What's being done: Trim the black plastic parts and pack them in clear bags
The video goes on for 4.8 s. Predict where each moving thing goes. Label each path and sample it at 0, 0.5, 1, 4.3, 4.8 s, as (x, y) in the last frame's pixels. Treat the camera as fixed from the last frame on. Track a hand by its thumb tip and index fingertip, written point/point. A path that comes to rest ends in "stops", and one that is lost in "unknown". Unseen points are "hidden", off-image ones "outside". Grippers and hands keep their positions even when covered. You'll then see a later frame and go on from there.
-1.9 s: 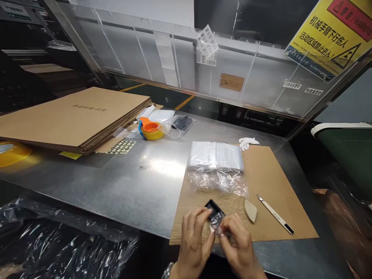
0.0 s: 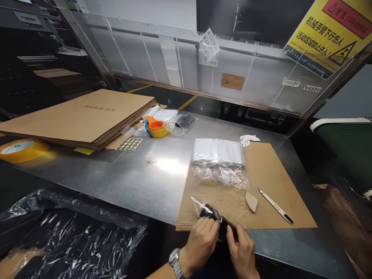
black plastic shell: (216, 220) (211, 206) (194, 224) hidden hidden
clear plastic bag: (206, 212) (208, 206) (196, 219) hidden hidden
black plastic shell: hidden hidden hidden (219, 208) (220, 228)
beige wedge-shaped polishing block: (251, 201) (251, 201) (251, 201) hidden (228, 220)
left hand: (214, 223)/(216, 229) (214, 224)/(220, 226) (175, 212)/(180, 214) (226, 211)/(224, 196) (229, 232)/(235, 213)
right hand: (230, 228)/(229, 227) (222, 213)/(221, 208) (200, 208)/(203, 218) (245, 202)/(246, 192) (236, 235)/(229, 211)

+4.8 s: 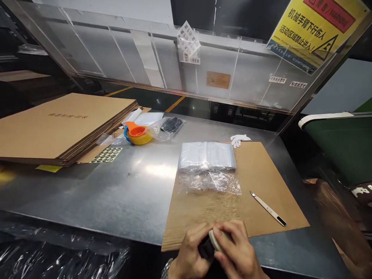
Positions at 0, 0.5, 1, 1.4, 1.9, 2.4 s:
black plastic shell: (207, 247) (210, 249) (205, 240) (204, 264) outside (209, 260)
beige wedge-shaped polishing block: (214, 240) (219, 228) (234, 235) (220, 242) (221, 254) (220, 233)
left hand: (218, 250)/(224, 228) (212, 252)/(211, 210) (195, 207)/(214, 203) (203, 220)/(221, 257) (211, 229)/outside (207, 219)/(223, 232)
right hand: (222, 261)/(214, 234) (223, 239)/(215, 219) (232, 246)/(229, 226) (225, 252)/(208, 239) (231, 264)/(208, 254) (218, 247)/(207, 232)

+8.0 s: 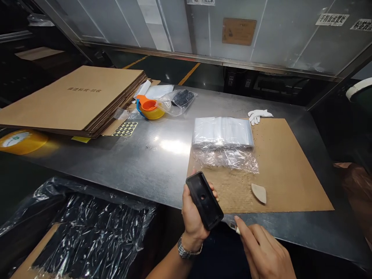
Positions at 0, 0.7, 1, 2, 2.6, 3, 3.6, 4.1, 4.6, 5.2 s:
black plastic shell: (205, 201) (205, 204) (207, 203) (211, 205) (221, 207) (232, 216) (236, 238) (225, 212) (235, 227) (228, 214)
cream utility knife with black end: (237, 229) (235, 231) (236, 230) (235, 232) (256, 217) (237, 231) (256, 209) (246, 228) (255, 204) (288, 188)
left hand: (189, 184)/(196, 171) (189, 186)/(194, 171) (191, 185)/(196, 171) (196, 188)/(201, 171) (213, 183)/(222, 177) (228, 191)/(243, 201) (233, 204)/(249, 227) (215, 190)/(223, 185) (229, 197)/(236, 195) (229, 190)/(233, 192)
right hand: (247, 239)/(237, 220) (241, 239)/(235, 220) (242, 237)/(237, 219) (235, 234)/(236, 253) (244, 217)/(244, 223) (226, 236)/(237, 241) (243, 207)/(241, 213) (234, 230)/(237, 226) (240, 207)/(245, 206) (284, 190)/(285, 188)

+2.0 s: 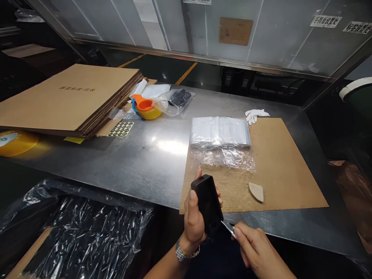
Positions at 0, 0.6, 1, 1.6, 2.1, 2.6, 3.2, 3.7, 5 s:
black plastic shell: (208, 205) (218, 206) (229, 215) (233, 236) (222, 211) (232, 225) (226, 213) (228, 188) (228, 192)
cream utility knife with black end: (232, 230) (253, 215) (234, 229) (252, 207) (243, 226) (252, 202) (284, 186) (286, 195) (286, 195)
left hand: (193, 188)/(198, 171) (210, 183)/(219, 177) (225, 190)/(240, 199) (231, 203)/(246, 225) (213, 189)/(221, 184) (226, 196)/(233, 194) (226, 190)/(230, 192) (226, 182)/(222, 169) (221, 159)/(218, 151)
right hand: (233, 232)/(234, 251) (241, 216)/(242, 221) (223, 234)/(234, 239) (240, 206)/(238, 212) (232, 229)/(235, 225) (238, 206)/(243, 205) (280, 188)/(281, 186) (245, 178)/(240, 176) (245, 163)/(248, 169)

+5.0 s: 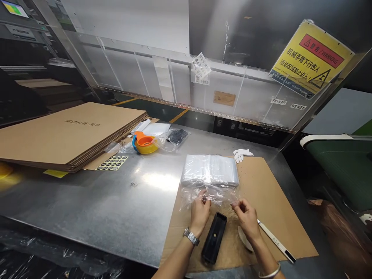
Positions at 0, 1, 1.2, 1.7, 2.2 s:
black plastic shell: (214, 238) (214, 238) (214, 238) (217, 241) (222, 267)
clear plastic bag: (217, 198) (228, 230) (226, 223) (204, 223) (209, 231)
left hand: (211, 199)/(209, 189) (220, 232)/(220, 244) (213, 234)/(215, 226) (199, 226)/(202, 225) (205, 236)/(209, 231)
right hand: (233, 204)/(236, 210) (228, 239)/(233, 249) (226, 234)/(225, 242) (221, 252)/(223, 265) (229, 268)/outside

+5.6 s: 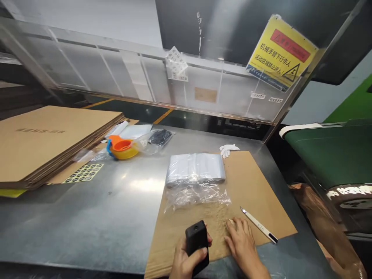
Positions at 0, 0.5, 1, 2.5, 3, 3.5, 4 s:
black plastic shell: (198, 246) outside outside outside outside (196, 254) outside
beige wedge-shaped polishing block: (229, 235) (212, 264) outside outside (214, 264) (227, 256) (204, 238)
left hand: (205, 247)/(204, 227) outside/(207, 278) outside outside outside/(206, 272) (188, 230)/(204, 226) (199, 243)/(214, 236)
right hand: (228, 234)/(226, 221) outside/(197, 258) outside/(196, 278) outside outside/(212, 248) (228, 266)/(223, 244) (206, 255)/(200, 230)

